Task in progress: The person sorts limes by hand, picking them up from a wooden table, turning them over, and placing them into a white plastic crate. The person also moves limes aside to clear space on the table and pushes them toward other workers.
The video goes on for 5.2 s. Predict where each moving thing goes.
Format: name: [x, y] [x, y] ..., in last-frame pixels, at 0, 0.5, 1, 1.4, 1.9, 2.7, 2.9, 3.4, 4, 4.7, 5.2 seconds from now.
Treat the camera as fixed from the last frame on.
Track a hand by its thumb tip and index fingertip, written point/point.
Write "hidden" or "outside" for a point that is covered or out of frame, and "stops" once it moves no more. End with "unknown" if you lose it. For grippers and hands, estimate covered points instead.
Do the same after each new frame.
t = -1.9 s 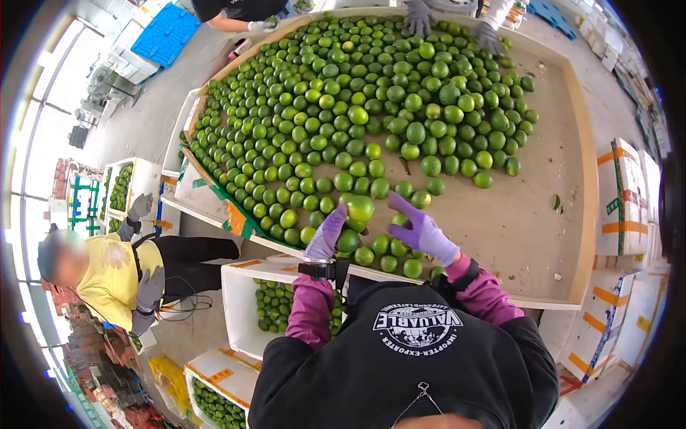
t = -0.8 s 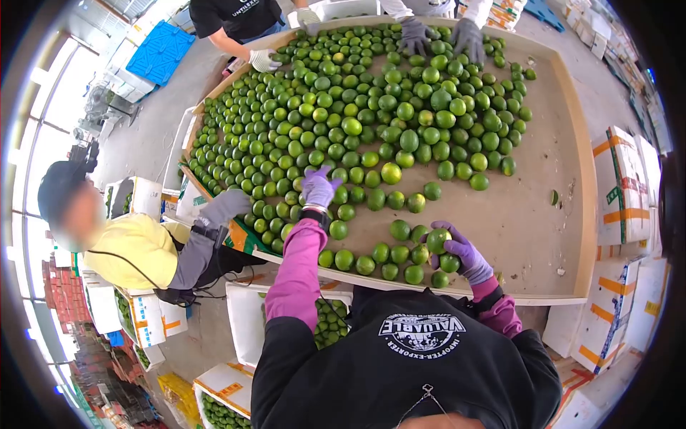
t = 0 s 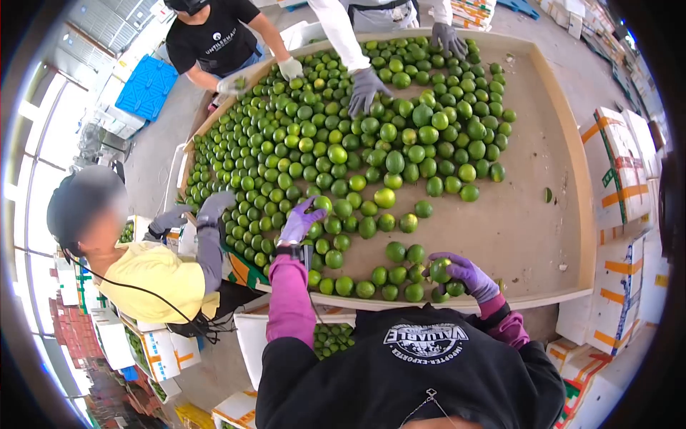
green lime: [441, 270] [381, 270] [310, 353] hidden hidden hidden hidden hidden hidden hidden hidden
dark green lime: [454, 287] [405, 284] hidden hidden hidden hidden hidden hidden hidden hidden hidden
bright green lime: [322, 205] [335, 279] hidden hidden hidden hidden hidden hidden hidden hidden hidden
bright green lime: hidden hidden hidden hidden [299, 231] [338, 251] [334, 240] hidden hidden hidden hidden
yellow-green lime: hidden hidden hidden hidden hidden hidden [416, 259] [436, 249] [394, 246] hidden hidden
yellow-green lime: hidden hidden hidden hidden hidden hidden hidden hidden [443, 243] [437, 202] hidden
left hand: [325, 212]/[319, 197] [326, 295]/[336, 256] [300, 368]/[301, 362] [299, 263]/[295, 255] [305, 233]/[296, 223] [319, 250]/[342, 240] [330, 252]/[342, 251] [439, 258]/[444, 240] [385, 247]/[402, 238] [416, 241]/[404, 214] [433, 206]/[423, 183]
right hand: [447, 268]/[433, 258] [388, 259]/[370, 253] [306, 354]/[305, 349] [432, 267]/[421, 260] [482, 249]/[480, 239] [493, 267]/[507, 235] [496, 287]/[510, 264] [487, 256]/[487, 236] [445, 254]/[441, 239] [435, 206]/[439, 181] [432, 237]/[424, 214]

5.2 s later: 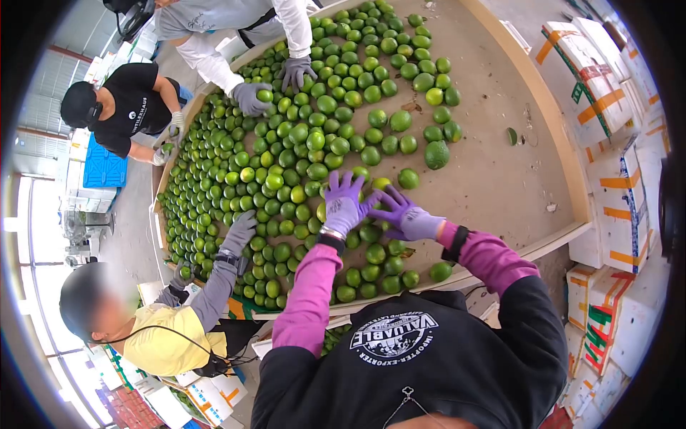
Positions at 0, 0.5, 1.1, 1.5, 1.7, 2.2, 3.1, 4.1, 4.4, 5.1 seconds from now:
bright green lime: hidden hidden [373, 209] [348, 220] [361, 224] [348, 251] [354, 242] hidden hidden hidden
large rough dark lime: [436, 154] [436, 154] [436, 154] [433, 158] [418, 170] [329, 174] stops
left hand: [379, 198]/[362, 177] [384, 261]/[371, 239] [377, 223]/[355, 199] [337, 232]/[339, 204] [359, 226]/[356, 211] [333, 239]/[356, 233] [341, 247]/[343, 235] [294, 182]/[275, 161] [298, 221]/[289, 213] [293, 311]/[303, 303]
right hand: [388, 229]/[372, 210] [370, 170]/[364, 150] [381, 203]/[370, 206] [408, 141]/[416, 120] [372, 185]/[379, 163] [446, 94]/[455, 74] [331, 120]/[330, 94] [396, 227]/[383, 203] [342, 212]/[322, 180] [285, 184]/[280, 167]

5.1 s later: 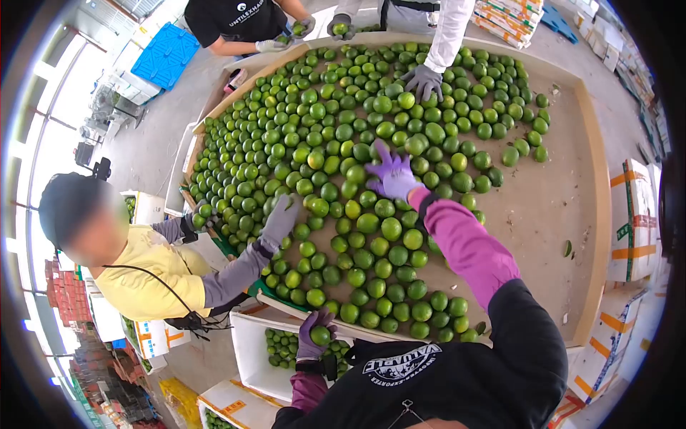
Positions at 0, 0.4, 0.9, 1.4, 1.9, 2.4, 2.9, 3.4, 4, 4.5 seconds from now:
green lime: [319, 335] [319, 337] [320, 335] [321, 336] [321, 335] [322, 333] [386, 347] [362, 328] [395, 354] [356, 337]
green lime: hidden hidden hidden hidden hidden [397, 305] [398, 324] [367, 297] hidden hidden
bright green lime: hidden hidden hidden hidden hidden hidden hidden hidden [421, 325] [366, 300]
left hand: [311, 314]/[324, 310] [312, 315]/[324, 311] [312, 315]/[324, 311] [311, 314]/[325, 311] [311, 315]/[323, 308] [311, 313]/[323, 307] [395, 330]/[388, 302] [353, 304]/[364, 297] [410, 342]/[405, 308] [365, 316]/[356, 304]
right hand: [369, 188]/[370, 168] [402, 242]/[391, 212] [366, 198]/[373, 166] [439, 299]/[438, 269] [376, 221]/[367, 195] [399, 311]/[392, 296] [409, 318]/[399, 318] [446, 332]/[439, 315] [439, 319]/[422, 326] [448, 333]/[447, 304]

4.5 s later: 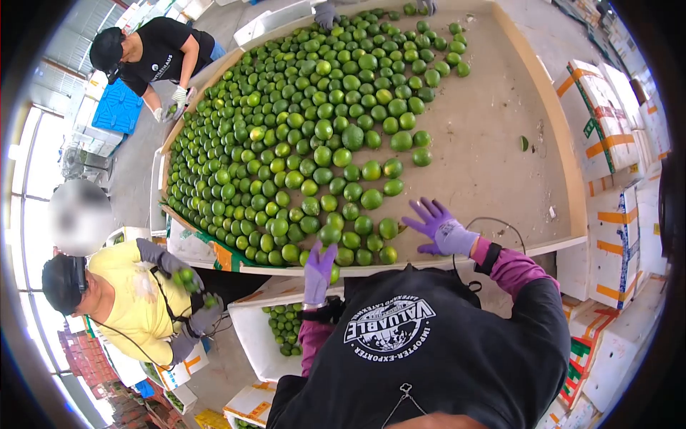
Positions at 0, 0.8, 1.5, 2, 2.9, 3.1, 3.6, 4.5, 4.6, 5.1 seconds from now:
green lime: [332, 273] [338, 202] [320, 276] [320, 276] [319, 274] [316, 276] [317, 274] [336, 239] [327, 242] [306, 341]
round green lime: hidden hidden hidden [375, 80] [390, 98] [389, 117] [376, 149] [338, 195] [326, 200] hidden
left hand: [332, 247]/[323, 242] [338, 177]/[347, 178] [307, 256]/[321, 254] [307, 256]/[321, 254] [305, 255]/[318, 249] [300, 259]/[311, 251] [295, 259]/[308, 249] [319, 203]/[358, 193] [301, 197]/[346, 193] [290, 340]/[296, 330]
right hand: [422, 246]/[407, 214] [371, 151]/[359, 122] [381, 106]/[379, 96] [374, 88]/[372, 71] [402, 92]/[384, 99] [408, 108]/[382, 119] [390, 165]/[379, 125] [351, 216]/[337, 156] [350, 221]/[334, 167] [369, 226]/[355, 208]

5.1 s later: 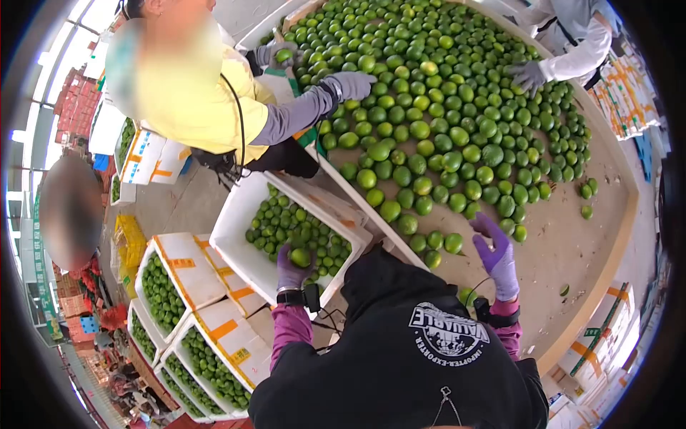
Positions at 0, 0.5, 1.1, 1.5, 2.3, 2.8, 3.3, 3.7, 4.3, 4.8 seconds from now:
oval green lime: hidden hidden hidden hidden hidden hidden hidden [492, 113] [499, 124] [513, 155]
green lime: hidden hidden hidden hidden hidden hidden [503, 195] [506, 188] [507, 185] [480, 216]
large rough dark lime: [492, 156] [492, 156] [492, 156] [480, 166] stops
left hand: [288, 244]/[300, 239] [455, 195]/[456, 184] [454, 159]/[461, 144] [505, 133]/[510, 115] [494, 103]/[502, 98] [501, 89]/[509, 96] [495, 127]/[496, 122] [490, 106]/[493, 105] [492, 115]/[509, 137] [507, 168]/[516, 135]
right hand: [476, 239]/[479, 215] [489, 245]/[496, 226] [510, 136]/[524, 117] [476, 170]/[491, 149] [472, 188]/[499, 171] [481, 177]/[503, 158] [496, 190]/[504, 185] [499, 182]/[504, 180] [510, 181]/[504, 176] [473, 219]/[477, 208]

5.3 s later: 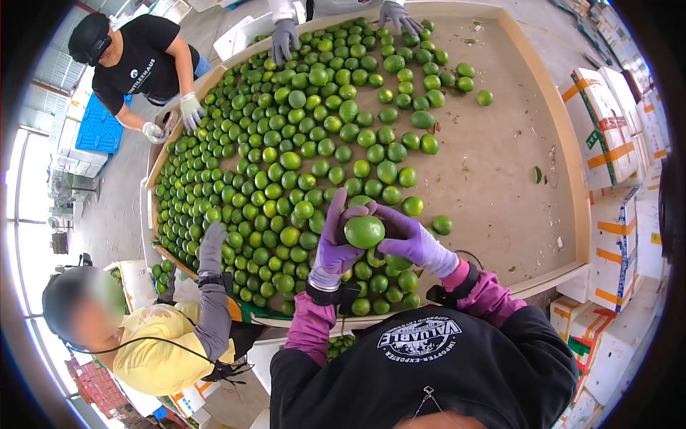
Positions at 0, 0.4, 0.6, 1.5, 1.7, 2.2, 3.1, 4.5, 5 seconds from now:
oval green lime: [364, 231] [359, 239] [387, 236] [405, 211] [422, 211] [438, 177] [384, 184] [376, 187] [389, 191]
green lime: [399, 260] [403, 253] [406, 250] [415, 238] [432, 238] [440, 209] [394, 209] [392, 206] [405, 209]
green lime: hidden hidden hidden hidden [399, 114] [391, 161] hidden hidden hidden
left hand: [364, 252]/[340, 189] [352, 252]/[334, 197] [379, 248]/[381, 210] [398, 128]/[396, 113] [405, 117]/[401, 105] [377, 167]/[384, 148] [319, 110]/[317, 97] [375, 119]/[363, 103] [371, 175]/[357, 163]
right hand: [381, 246]/[372, 206] [374, 261]/[372, 220] [383, 255]/[381, 215] [410, 212]/[392, 201] [431, 211]/[410, 200] [460, 173]/[428, 168] [401, 176]/[372, 181] [387, 180]/[362, 187] [397, 184]/[375, 192]

